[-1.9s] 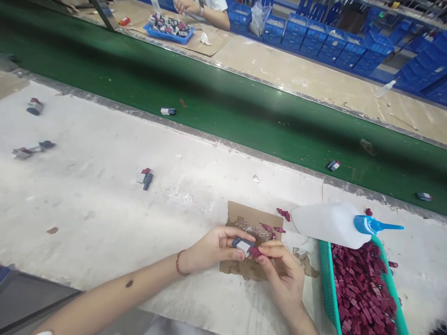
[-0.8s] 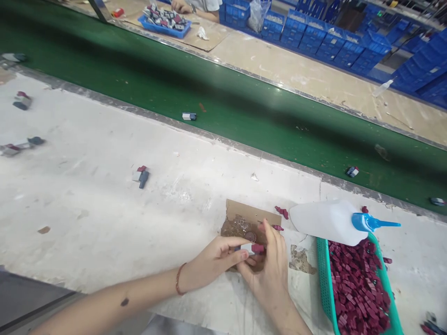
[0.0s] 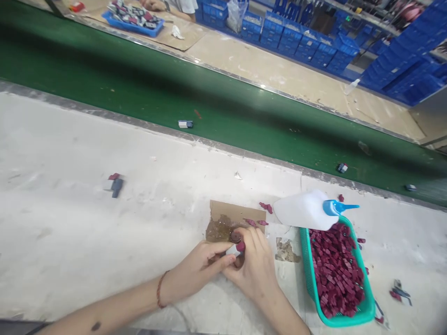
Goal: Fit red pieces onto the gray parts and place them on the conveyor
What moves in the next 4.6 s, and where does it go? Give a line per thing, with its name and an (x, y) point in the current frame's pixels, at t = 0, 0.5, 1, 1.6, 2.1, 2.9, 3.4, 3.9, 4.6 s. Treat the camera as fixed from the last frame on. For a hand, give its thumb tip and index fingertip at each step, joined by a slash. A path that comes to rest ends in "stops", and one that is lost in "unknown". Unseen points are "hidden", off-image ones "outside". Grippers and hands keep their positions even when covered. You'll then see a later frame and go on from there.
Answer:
gray plastic part: (233, 250) (181, 145) (220, 148) (285, 153) stops
gray plastic part: (185, 124) (185, 124) (211, 131) (216, 190) (210, 215) (220, 234) (220, 239) (221, 240) (223, 244)
red plastic piece: (240, 247) (190, 141) (229, 145) (293, 152) stops
red plastic piece: hidden hidden (323, 257) (263, 237) (235, 234) (238, 236) (232, 239) (233, 235) (232, 240)
left hand: (239, 253)/(236, 270) (190, 149)/(189, 141) (212, 136)/(215, 128) (225, 190)/(227, 190) (222, 221)/(226, 205) (224, 236)/(231, 235) (225, 244)/(232, 238) (228, 240)/(231, 246) (227, 244)/(226, 251)
right hand: (225, 254)/(232, 240) (321, 250)/(319, 252) (331, 256)/(324, 252) (268, 230)/(266, 238) (238, 228)/(238, 240) (242, 229)/(244, 238) (233, 233)/(236, 245) (224, 246)/(230, 216) (223, 254)/(226, 230)

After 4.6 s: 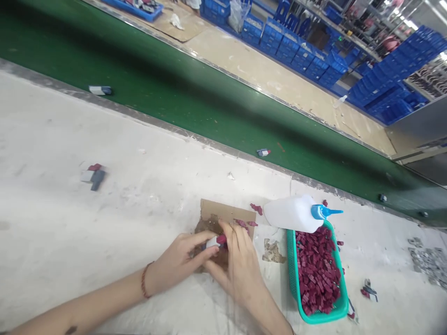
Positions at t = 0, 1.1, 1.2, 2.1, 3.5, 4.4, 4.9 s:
gray plastic part: (212, 243) (318, 168) stops
gray plastic part: (100, 90) (140, 103) (142, 104) (186, 205) (204, 236) (208, 243) (210, 241)
red plastic piece: (221, 239) (321, 165) stops
left hand: (216, 243)/(215, 250) (169, 115)/(166, 102) (154, 110)/(146, 99) (211, 209)/(210, 199) (218, 242)/(218, 247) (221, 248)/(219, 250) (221, 243)/(224, 245)

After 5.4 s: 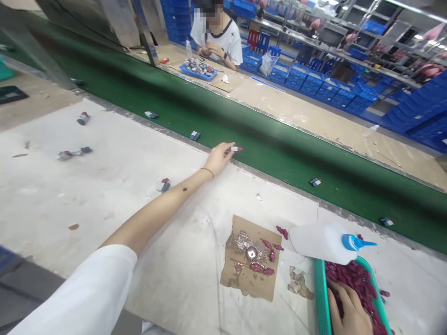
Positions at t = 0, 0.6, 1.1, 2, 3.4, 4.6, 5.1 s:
gray plastic part: (233, 149) (257, 164) stops
gray plastic part: (195, 136) (207, 144) (234, 182) (236, 227) (235, 248) hidden hidden
red plastic piece: (240, 149) (260, 161) stops
left hand: (232, 153)/(236, 146) (212, 144)/(207, 138) (234, 179)/(233, 178) (242, 235)/(241, 226) (241, 254)/(239, 255) unknown
right hand: (328, 289)/(323, 283) (327, 286)/(320, 274) (324, 280)/(322, 282) (261, 251)/(261, 252) (259, 249)/(256, 254) unknown

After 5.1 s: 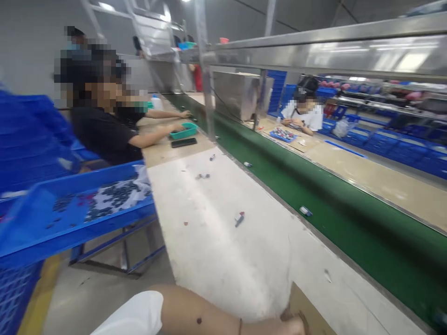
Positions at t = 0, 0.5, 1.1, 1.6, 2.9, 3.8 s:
gray plastic part: hidden (318, 227) (353, 251) stops
gray plastic part: (306, 211) (306, 211) (351, 257) (377, 312) (314, 313) (324, 326)
red plastic piece: hidden (322, 226) (352, 246) stops

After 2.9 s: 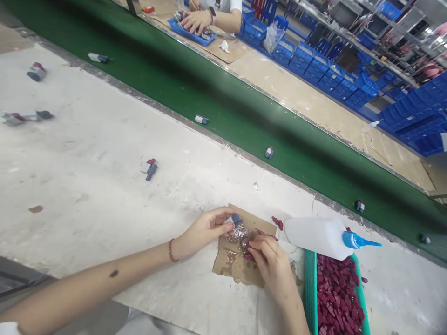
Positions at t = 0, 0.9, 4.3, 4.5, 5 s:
gray plastic part: (233, 221) (236, 232) (263, 151) stops
gray plastic part: (201, 120) (201, 120) (230, 208) (237, 215) (236, 217)
red plastic piece: (249, 246) (256, 244) (270, 151) stops
red plastic piece: hidden hidden hidden (258, 237) (249, 241)
left hand: (238, 227)/(237, 217) (240, 230)/(236, 241) (242, 214)/(241, 205) (244, 221)/(241, 211) (243, 225)/(242, 214)
right hand: (251, 246)/(245, 248) (258, 245)/(258, 248) unknown

